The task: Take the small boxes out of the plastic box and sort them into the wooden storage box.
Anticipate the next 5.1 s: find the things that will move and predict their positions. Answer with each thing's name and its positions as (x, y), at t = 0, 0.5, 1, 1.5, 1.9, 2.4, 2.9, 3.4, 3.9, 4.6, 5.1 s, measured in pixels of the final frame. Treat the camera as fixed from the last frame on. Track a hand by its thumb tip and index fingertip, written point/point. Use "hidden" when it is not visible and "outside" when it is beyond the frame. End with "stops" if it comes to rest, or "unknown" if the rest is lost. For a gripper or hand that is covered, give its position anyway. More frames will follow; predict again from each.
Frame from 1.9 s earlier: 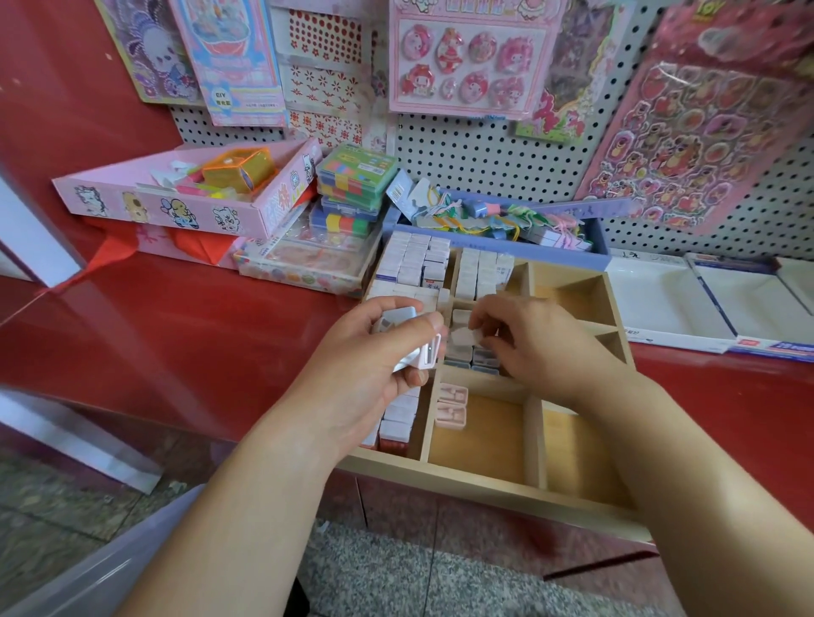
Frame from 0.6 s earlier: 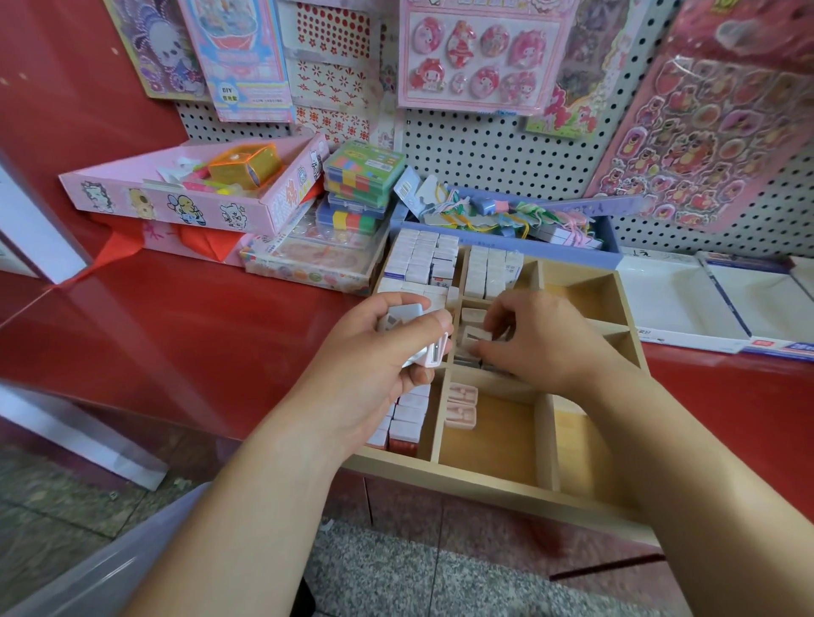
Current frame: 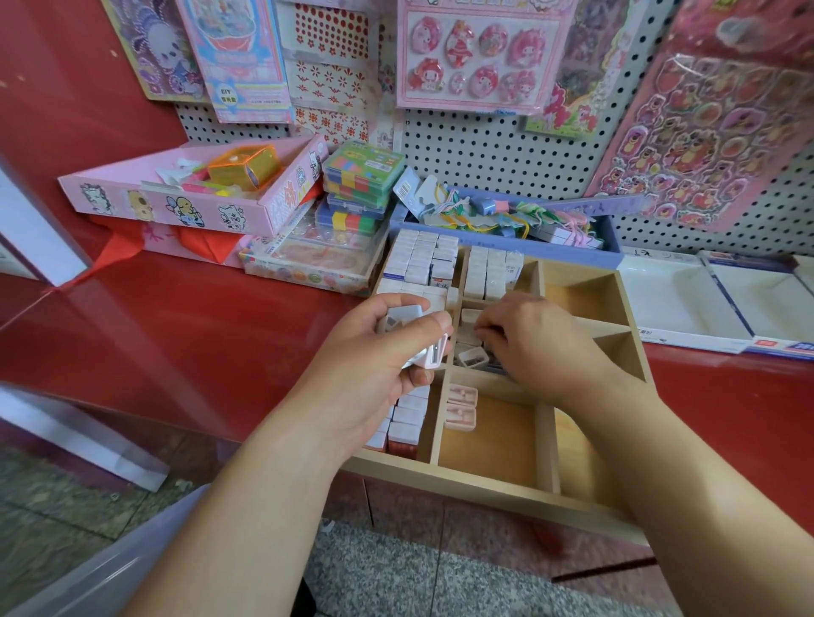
handful of small boxes: (416, 335) (412, 335) (415, 334) (418, 336) (416, 335) (409, 333) (409, 332) (411, 335) (389, 331) (409, 342) (403, 336)
small white box: (473, 355) (471, 357) (474, 326) (477, 330) (472, 330) stops
small pink box: hidden hidden hidden hidden hidden hidden hidden (455, 342) (470, 404) (458, 439) (458, 439)
small white box: hidden hidden hidden hidden hidden hidden hidden hidden hidden (461, 359) (502, 352)
left hand: (445, 318)/(432, 304) (444, 318)/(430, 304) (445, 320)/(432, 305) (450, 321)/(437, 308) (447, 319)/(434, 306) (443, 314)/(427, 305) (440, 314)/(427, 306) (454, 325)/(443, 318) (447, 321)/(420, 308) (437, 367)/(443, 333) (436, 350)/(435, 324)
right hand: (480, 322)/(481, 332) (477, 359)/(465, 353) (481, 331)/(490, 333) (482, 337)/(475, 323) (467, 330)/(479, 324) (471, 334)/(479, 331) (473, 327)/(483, 318) (467, 349)/(470, 333) (481, 409)/(491, 408) (475, 357)/(472, 341) (527, 331)/(509, 327)

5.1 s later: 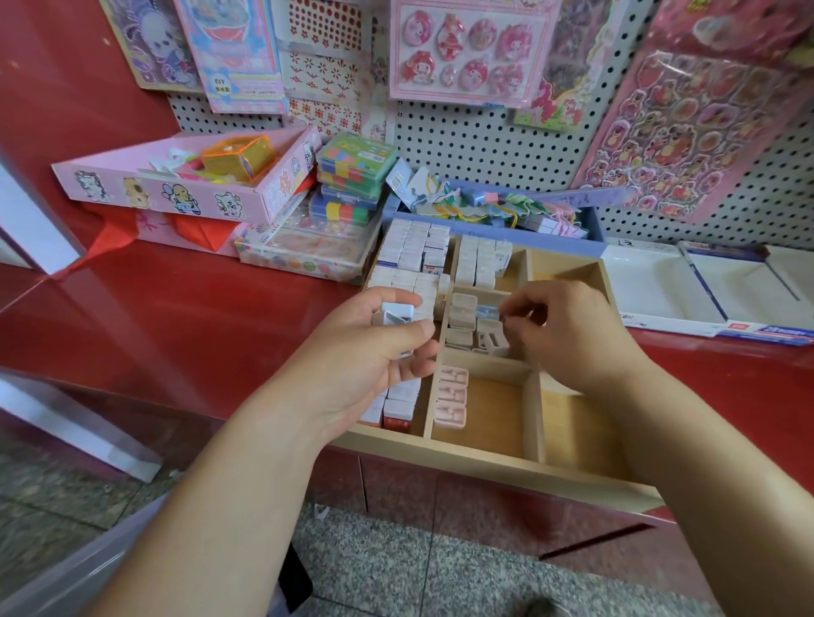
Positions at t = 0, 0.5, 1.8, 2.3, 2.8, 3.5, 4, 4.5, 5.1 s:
handful of small boxes: (397, 317) (396, 318) (414, 332) (404, 320) (397, 319) (400, 318) (401, 319) (411, 316) hidden
small white box: hidden hidden (426, 329) (470, 314) (468, 337) (465, 332) (461, 337) stops
small white box: hidden hidden hidden hidden hidden hidden hidden (432, 337) (493, 304)
left hand: (429, 330)/(428, 306) (428, 330)/(428, 303) (446, 354)/(459, 322) (435, 338)/(434, 307) (429, 336)/(426, 305) (429, 337)/(429, 308) (431, 339)/(428, 307) (429, 348)/(448, 312) (411, 327)/(428, 305)
right hand: (515, 315)/(498, 311) (485, 332)/(488, 317) (425, 319)/(419, 319) (482, 313)/(481, 302) (480, 345)/(477, 334) (465, 332)/(470, 323) (463, 330)/(465, 337) (446, 341)/(440, 333) (502, 306)/(501, 307)

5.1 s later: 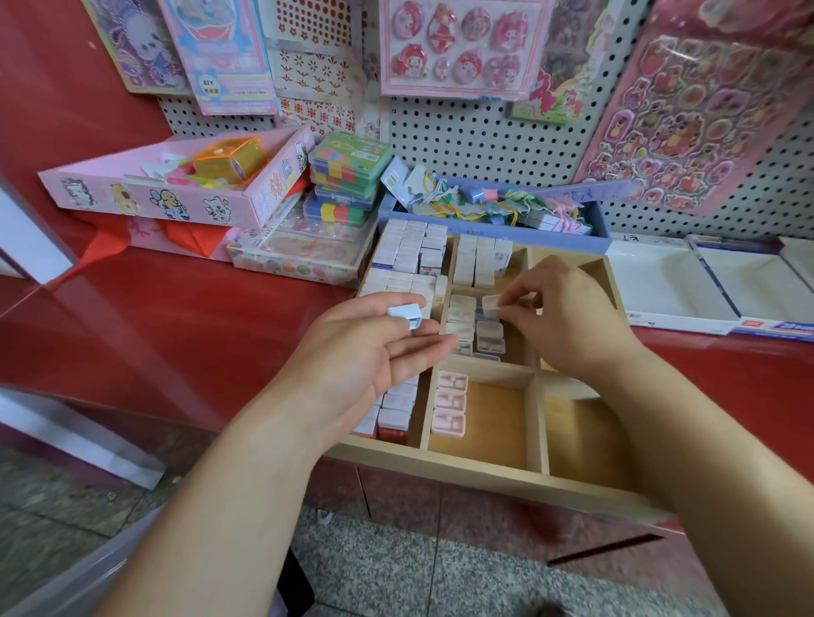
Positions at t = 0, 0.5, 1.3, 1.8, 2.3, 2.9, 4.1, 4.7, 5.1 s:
small light blue box: (406, 314) (415, 319) (492, 309) (488, 318) hidden hidden hidden hidden hidden
handful of small boxes: hidden hidden hidden hidden hidden (253, 593) outside outside (175, 612)
left hand: (405, 333)/(423, 309) (416, 327)/(429, 315) (413, 316)/(415, 289) (346, 315)/(356, 296) (103, 536)/(109, 526) outside/(228, 577) outside outside/(253, 608) (198, 594)/(201, 581)
right hand: (502, 308)/(500, 309) (496, 303)/(494, 300) (502, 314)/(506, 318) (494, 326)/(497, 320) outside (229, 610)/(226, 554) (243, 604)/(234, 564) (240, 610)/(234, 566) (222, 602)/(217, 562)

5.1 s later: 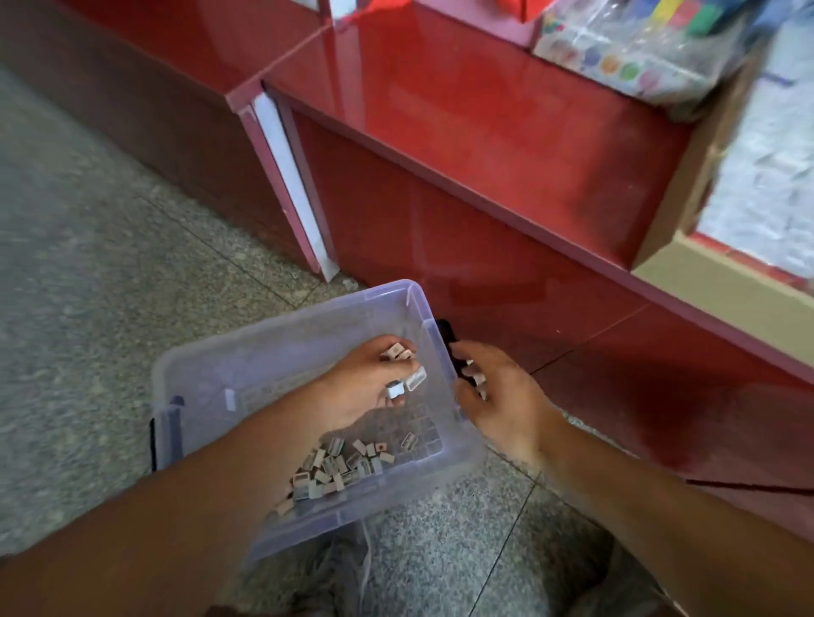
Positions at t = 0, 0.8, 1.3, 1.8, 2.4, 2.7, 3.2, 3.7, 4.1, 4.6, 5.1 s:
handful of small boxes: (402, 370) outside outside outside outside outside outside outside outside outside outside
left hand: (420, 366)/(420, 358) outside outside outside outside outside outside outside outside outside outside
right hand: (455, 377)/(445, 347) outside outside outside outside outside outside outside outside outside outside

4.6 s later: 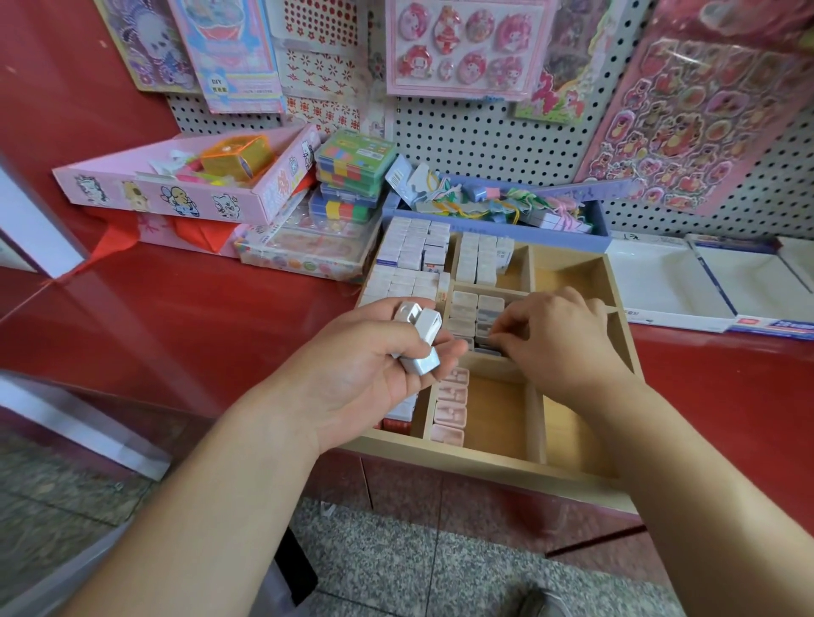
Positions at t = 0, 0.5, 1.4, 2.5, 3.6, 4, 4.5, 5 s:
handful of small boxes: (418, 336) (424, 325) (412, 314) (431, 322) (490, 330) (501, 329) hidden hidden
small light blue box: hidden (439, 354) (490, 339) hidden hidden hidden hidden hidden
small white box: hidden hidden hidden (450, 346) (548, 322) stops
left hand: (429, 355)/(450, 320) (448, 334)/(460, 320) (432, 338)/(445, 322) (442, 345)/(464, 332) (489, 340)/(492, 339) (496, 334)/(494, 333) (504, 338)/(492, 343) (488, 342)/(496, 325)
right hand: (494, 324)/(491, 328) (435, 367)/(446, 351) (495, 343)/(490, 338) (453, 354)/(465, 346) (559, 313)/(552, 318) (545, 321)/(541, 311) (562, 337)/(565, 342) (546, 321)/(547, 317)

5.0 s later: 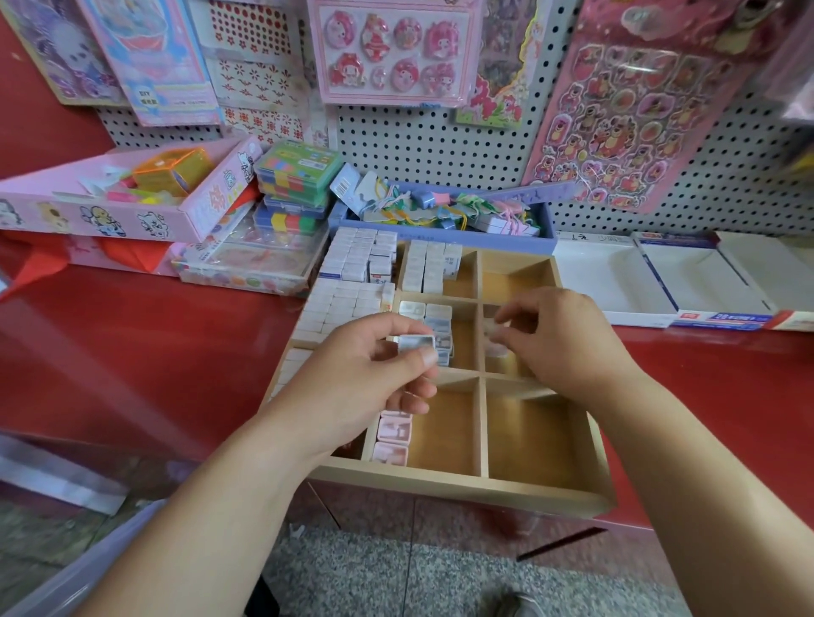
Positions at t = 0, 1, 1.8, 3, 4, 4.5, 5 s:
small white box: (416, 343) (494, 359) hidden hidden hidden hidden hidden
left hand: (425, 355)/(434, 336) (377, 331)/(393, 321) outside outside outside outside outside
right hand: (490, 328)/(491, 324) (494, 349)/(490, 356) outside outside outside/(223, 568) stops

